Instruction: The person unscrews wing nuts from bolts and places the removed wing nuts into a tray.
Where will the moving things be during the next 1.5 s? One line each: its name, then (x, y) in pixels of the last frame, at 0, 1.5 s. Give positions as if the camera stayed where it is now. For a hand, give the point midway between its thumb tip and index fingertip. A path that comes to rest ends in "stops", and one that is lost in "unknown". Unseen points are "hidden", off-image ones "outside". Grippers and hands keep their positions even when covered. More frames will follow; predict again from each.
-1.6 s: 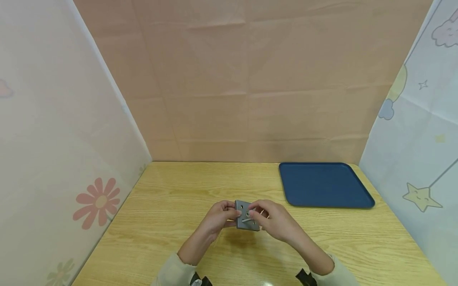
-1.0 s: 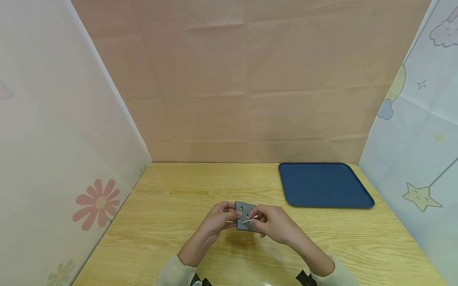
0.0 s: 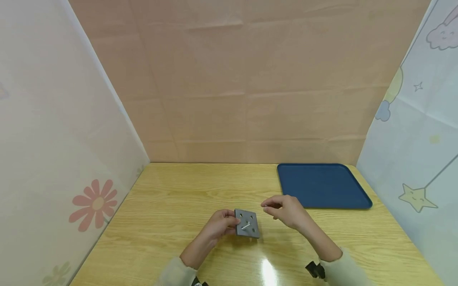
left hand: (243, 222) (246, 231)
right hand: (267, 210) (308, 190)

